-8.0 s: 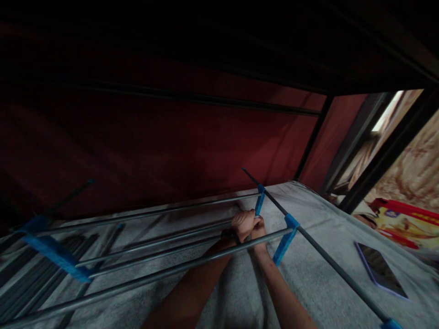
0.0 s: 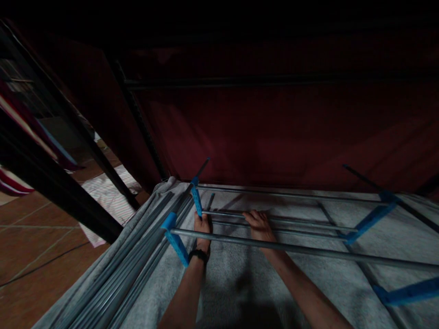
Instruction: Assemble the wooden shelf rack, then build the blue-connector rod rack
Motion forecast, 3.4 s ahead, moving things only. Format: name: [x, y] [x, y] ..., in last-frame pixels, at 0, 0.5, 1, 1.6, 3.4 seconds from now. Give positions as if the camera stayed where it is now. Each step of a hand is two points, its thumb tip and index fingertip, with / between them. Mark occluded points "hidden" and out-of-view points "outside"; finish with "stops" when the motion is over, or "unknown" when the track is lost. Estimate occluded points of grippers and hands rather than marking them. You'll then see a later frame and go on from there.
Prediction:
right hand: [252, 222]/[242, 216] [253, 223]/[241, 215] [253, 223]/[241, 216] [252, 223]/[241, 216] [246, 229]/[240, 229]

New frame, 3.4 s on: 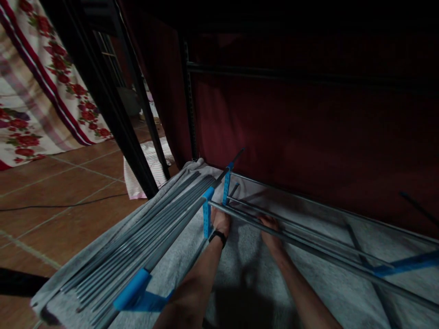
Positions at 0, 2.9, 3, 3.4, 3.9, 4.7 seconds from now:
right hand: [262, 223]/[256, 221] [379, 270]/[369, 264] [379, 271]/[369, 265] unknown

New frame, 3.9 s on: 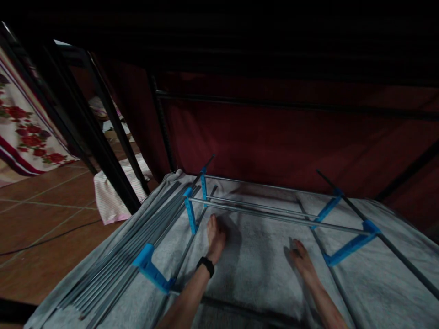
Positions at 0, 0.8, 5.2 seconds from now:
left hand: [220, 231]/[216, 215] [232, 262]/[230, 246] unknown
right hand: [291, 250]/[291, 241] [282, 277]/[285, 262] [287, 269]/[284, 258]

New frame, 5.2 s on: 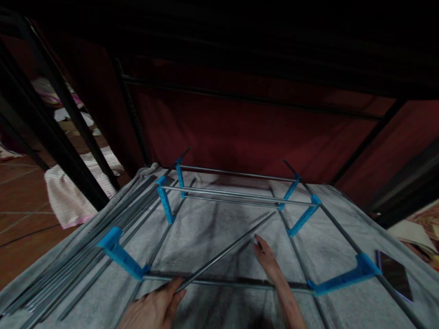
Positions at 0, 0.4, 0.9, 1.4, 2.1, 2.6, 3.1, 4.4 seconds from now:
gray metal rod: hidden [228, 242] [224, 219] [226, 209] [224, 194] [226, 189] [229, 182] [233, 185]
right hand: [256, 245]/[255, 237] [261, 225]/[259, 222] [261, 203]/[262, 202] [259, 199]/[260, 197] [259, 197]/[260, 196] [285, 200]/[291, 195] [288, 194]/[290, 189] unknown

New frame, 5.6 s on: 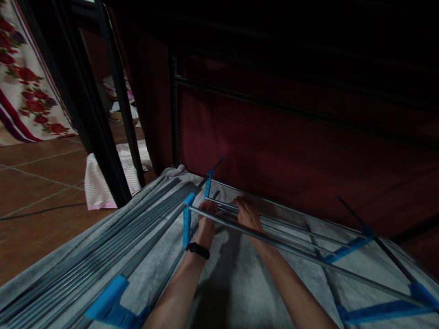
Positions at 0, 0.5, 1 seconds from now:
left hand: [214, 204]/[210, 202] [211, 195]/[208, 192] [207, 191]/[210, 188]
right hand: [241, 212]/[233, 201] [227, 203]/[216, 194] [222, 199]/[216, 190]

